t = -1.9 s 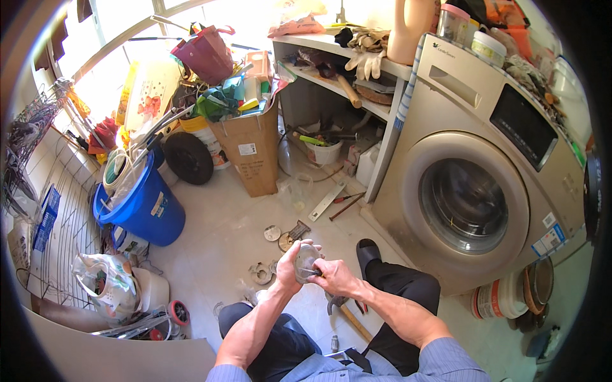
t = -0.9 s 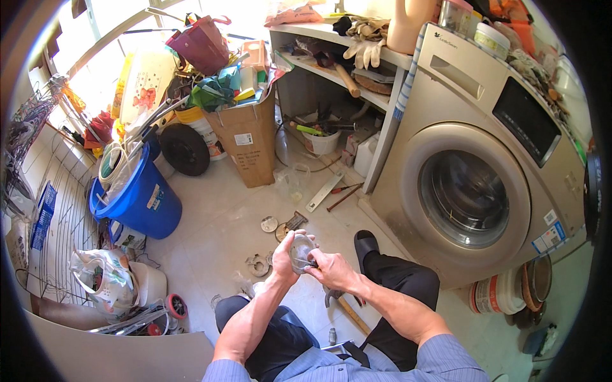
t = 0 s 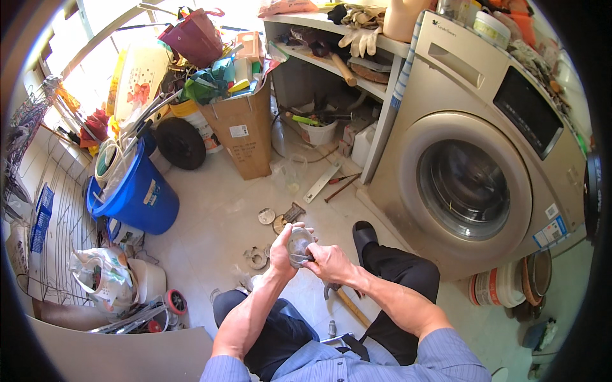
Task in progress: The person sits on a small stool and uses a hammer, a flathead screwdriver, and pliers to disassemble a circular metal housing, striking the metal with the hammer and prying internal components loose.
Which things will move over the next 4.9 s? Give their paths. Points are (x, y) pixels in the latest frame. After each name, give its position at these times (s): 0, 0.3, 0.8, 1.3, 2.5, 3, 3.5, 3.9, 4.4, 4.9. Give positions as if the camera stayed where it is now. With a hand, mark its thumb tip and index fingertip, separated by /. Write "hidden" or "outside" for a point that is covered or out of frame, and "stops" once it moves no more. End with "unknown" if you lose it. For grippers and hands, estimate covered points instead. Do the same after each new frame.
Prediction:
round silver metal housing: (300, 246) (300, 248) (300, 247) (301, 247) (300, 247) (299, 247) (290, 240) (279, 230) stops
screwdriver with yellow and black handle: (309, 258) (310, 258) (308, 258) (309, 258) (309, 261) (309, 255) (307, 250) (312, 237) (312, 244) (317, 245)
left hand: (286, 225)/(302, 224) (286, 225)/(301, 225) (286, 226)/(299, 225) (289, 226)/(301, 225) (289, 226)/(300, 224) (288, 224)/(302, 225) (276, 219)/(291, 217) (255, 211)/(278, 203) (249, 213)/(277, 204) (252, 215)/(278, 209)
right hand: (304, 264)/(310, 253) (302, 264)/(310, 254) (303, 264)/(309, 253) (304, 263)/(310, 254) (305, 263)/(311, 254) (303, 263)/(311, 254) (300, 257)/(303, 245) (312, 244)/(307, 234) (316, 248)/(312, 240) (320, 245)/(315, 246)

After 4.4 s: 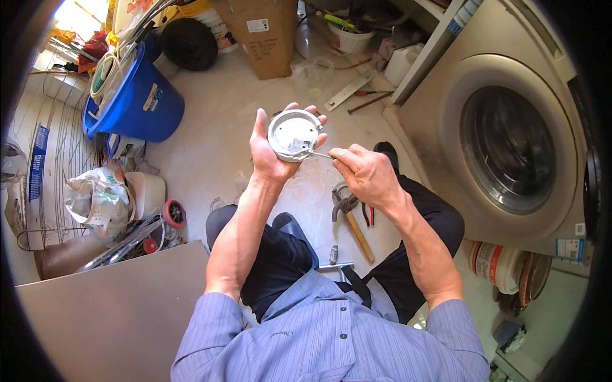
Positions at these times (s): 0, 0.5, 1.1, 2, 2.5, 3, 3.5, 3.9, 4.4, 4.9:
round silver metal housing: (294, 136) (293, 137) (291, 136) (306, 146) (310, 145) (306, 138) (309, 150) (289, 140) (295, 143) (303, 148)
screwdriver with yellow and black handle: (334, 158) (339, 160) (330, 169) (334, 170) (327, 167) (326, 162) (327, 176) (335, 165) (334, 169) (334, 174)
left hand: (259, 112)/(296, 104) (263, 116)/(296, 110) (257, 115)/(292, 107) (270, 115)/(310, 112) (293, 121)/(313, 112) (287, 112)/(308, 105) (298, 128)/(313, 119) (269, 120)/(286, 110) (263, 117)/(292, 109) (282, 122)/(304, 116)
right hand: (338, 163)/(334, 153) (342, 161)/(336, 161) (332, 176)/(328, 171) (335, 176)/(331, 163) (341, 170)/(339, 171) (338, 164)/(336, 163) (337, 182)/(335, 180) (337, 172)/(335, 164) (337, 170)/(337, 165) (335, 177)/(334, 173)

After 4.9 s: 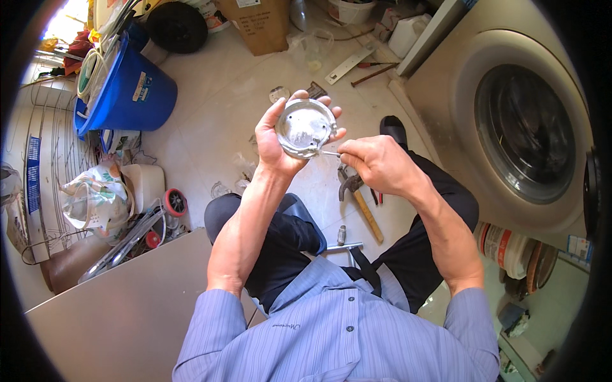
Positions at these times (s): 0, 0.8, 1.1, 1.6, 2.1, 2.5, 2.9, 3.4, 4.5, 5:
round silver metal housing: (305, 128) (300, 130) (299, 131) (299, 132) (293, 130) (283, 125) (286, 127) (305, 129) (332, 139) (340, 150)
screwdriver with yellow and black handle: (341, 156) (332, 162) (331, 161) (332, 162) (325, 157) (345, 154) (346, 151) (351, 139) (378, 133) (371, 137)
left hand: (280, 101)/(305, 92) (276, 104)/(300, 94) (273, 106)/(296, 95) (275, 107)/(297, 97) (268, 111)/(287, 98) (255, 106)/(277, 93) (256, 106)/(279, 95) (276, 112)/(295, 99) (329, 141)/(328, 124) (344, 151)/(338, 130)
right hand: (343, 160)/(341, 155) (335, 165)/(333, 161) (334, 165)/(332, 162) (334, 165)/(332, 160) (328, 165)/(327, 159) (346, 163)/(345, 146) (343, 157)/(344, 143) (330, 138)/(333, 150) (354, 137)/(364, 124) (351, 137)/(366, 124)

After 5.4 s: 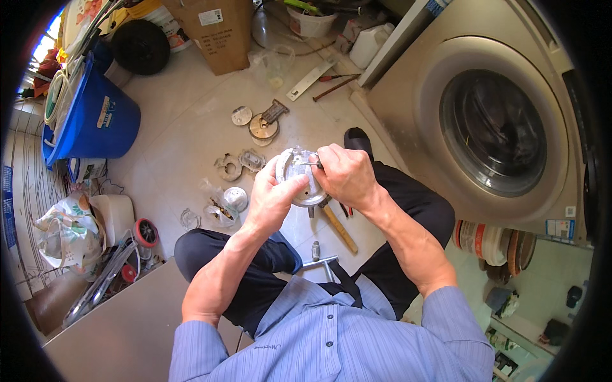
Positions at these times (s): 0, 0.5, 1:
round silver metal housing: (302, 177) (295, 162) (300, 161)
screwdriver with yellow and black handle: (318, 165) (339, 138) (344, 145)
left hand: (304, 176)/(300, 155) (292, 163)/(289, 141) (293, 159)/(294, 143)
right hand: (313, 164)/(325, 164) (315, 141)/(325, 127) (323, 152)/(324, 156)

